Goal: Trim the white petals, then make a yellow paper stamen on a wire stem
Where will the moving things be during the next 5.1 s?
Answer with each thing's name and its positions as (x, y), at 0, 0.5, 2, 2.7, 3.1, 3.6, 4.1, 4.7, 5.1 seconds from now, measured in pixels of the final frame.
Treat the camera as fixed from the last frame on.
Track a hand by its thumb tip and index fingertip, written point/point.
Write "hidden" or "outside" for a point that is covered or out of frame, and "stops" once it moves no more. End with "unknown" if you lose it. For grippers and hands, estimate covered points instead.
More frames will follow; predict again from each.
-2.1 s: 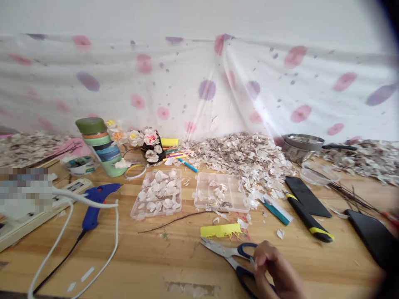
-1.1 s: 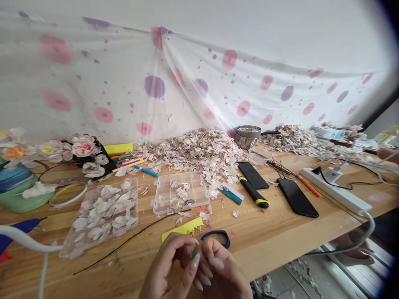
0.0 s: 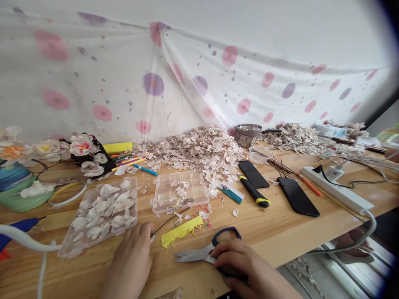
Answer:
blue-handled scissors: (205, 253) (223, 217) (223, 222) hidden hidden hidden hidden hidden hidden
thin brown wire stem: (153, 233) (143, 233) (131, 132) (112, 83) (153, 101) (146, 106) (156, 109) (158, 105) (159, 107)
fringed yellow paper strip: (183, 230) (183, 230) (183, 230) (171, 169) (182, 149) (178, 153) (179, 156) stops
left hand: (138, 243)/(153, 236) (133, 238)/(140, 236) (134, 141)/(138, 155) (123, 99)/(136, 130) (179, 129)/(157, 140) (183, 132)/(153, 146) (183, 138)/(156, 147) (187, 133)/(159, 147) (187, 133)/(159, 146)
right hand: (229, 280)/(212, 269) (230, 232)/(221, 224) (180, 197)/(173, 197) (167, 160)/(167, 161) (182, 125)/(183, 130) (183, 131)/(186, 150) (181, 133)/(184, 147) (189, 136)/(196, 152) (191, 128)/(191, 153)

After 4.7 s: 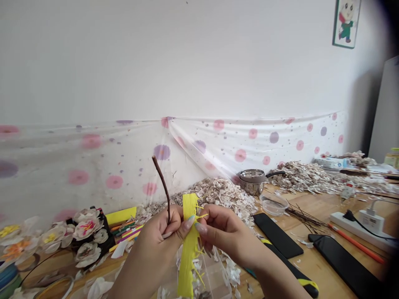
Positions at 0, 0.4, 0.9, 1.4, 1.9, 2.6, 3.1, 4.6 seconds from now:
thin brown wire stem: (168, 202) (169, 202) (168, 202) (170, 203) (170, 204) (173, 204) (160, 205) (170, 205)
fringed yellow paper strip: (188, 245) (188, 243) (187, 242) (191, 242) (192, 243) (193, 244) (190, 237) (192, 239)
left hand: (193, 215)/(167, 235) (193, 214)/(167, 233) (191, 214)/(165, 232) (191, 213)/(166, 235) (192, 214)/(168, 236) (196, 216)/(171, 236) (187, 210)/(163, 235) (189, 214)/(167, 236)
right hand: (196, 226)/(203, 233) (196, 217)/(199, 236) (198, 211)/(203, 221) (203, 209)/(213, 230) (203, 211)/(201, 229) (201, 210)/(211, 233) (200, 214)/(197, 223) (209, 204)/(203, 230)

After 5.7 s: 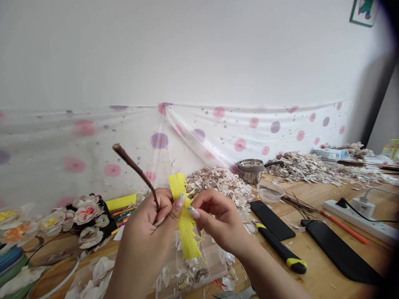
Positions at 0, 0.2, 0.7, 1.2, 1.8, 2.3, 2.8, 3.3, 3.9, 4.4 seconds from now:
thin brown wire stem: (154, 193) (156, 193) (163, 194) (162, 194) (160, 196) (173, 210) (159, 224) (167, 212) (167, 215) (168, 216)
fringed yellow paper strip: (186, 218) (187, 219) (189, 224) (190, 225) (190, 229) (197, 236) (199, 237) (199, 233) (195, 235) (193, 235)
left hand: (179, 198)/(157, 223) (180, 198)/(158, 223) (185, 201)/(162, 225) (185, 202)/(162, 227) (184, 205)/(161, 229) (191, 212)/(167, 235) (193, 210)/(166, 233) (194, 208)/(171, 227) stops
right hand: (189, 211)/(194, 213) (195, 204)/(199, 216) (199, 200)/(211, 227) (202, 202)/(207, 225) (204, 197)/(203, 205) (204, 201)/(212, 221) (214, 195)/(210, 223) (203, 192)/(204, 203) (203, 195)/(208, 201) (198, 200)/(206, 204)

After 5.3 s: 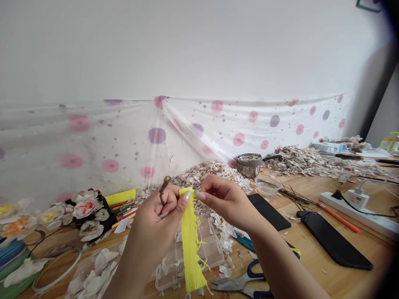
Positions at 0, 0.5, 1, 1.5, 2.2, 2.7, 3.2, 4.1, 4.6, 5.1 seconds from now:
thin brown wire stem: (162, 194) (168, 197) (176, 205) (141, 198) (151, 190) (164, 213) (170, 217) (157, 216) (165, 219) (155, 222)
fringed yellow paper strip: (190, 234) (194, 237) (195, 237) (186, 228) (184, 200) (180, 203) (183, 206) (178, 204) stops
left hand: (184, 194)/(162, 213) (189, 197)/(165, 216) (190, 197)/(166, 218) (177, 189)/(153, 215) (180, 189)/(157, 211) (178, 192)/(161, 214) (180, 191)/(162, 216) (175, 191)/(158, 215) (176, 191)/(160, 215) (175, 190)/(157, 215)
right hand: (194, 194)/(203, 200) (200, 186)/(211, 204) (202, 184)/(213, 206) (207, 177)/(199, 206) (183, 206)/(194, 213) (188, 204)/(194, 207) (192, 195)/(203, 211) (189, 193)/(195, 210) (188, 198)/(195, 208) (195, 187)/(193, 209)

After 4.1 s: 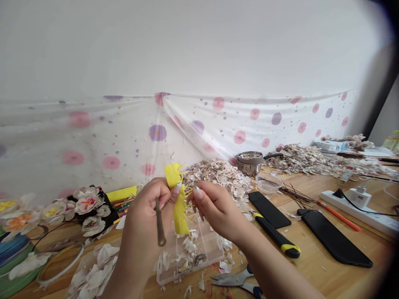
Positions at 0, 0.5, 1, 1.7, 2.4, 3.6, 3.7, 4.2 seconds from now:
thin brown wire stem: (158, 213) (166, 215) (156, 218) (157, 183) (159, 195) (159, 192) (157, 190) (139, 196)
fringed yellow paper strip: (179, 200) (182, 200) (180, 201) (184, 186) (189, 189) (192, 193) (193, 194) (186, 188)
left hand: (176, 187)/(159, 211) (177, 188)/(161, 212) (176, 186)/(158, 211) (181, 187)/(161, 206) (185, 191)/(164, 210) (188, 197)/(163, 212) (189, 199)/(162, 213) (186, 194)/(158, 215)
right hand: (191, 189)/(196, 207) (189, 195)/(196, 204) (196, 184)/(194, 206) (194, 190)/(199, 202) (201, 183)/(210, 205) (202, 185)/(216, 202) (203, 184)/(218, 202) (203, 189)/(207, 202)

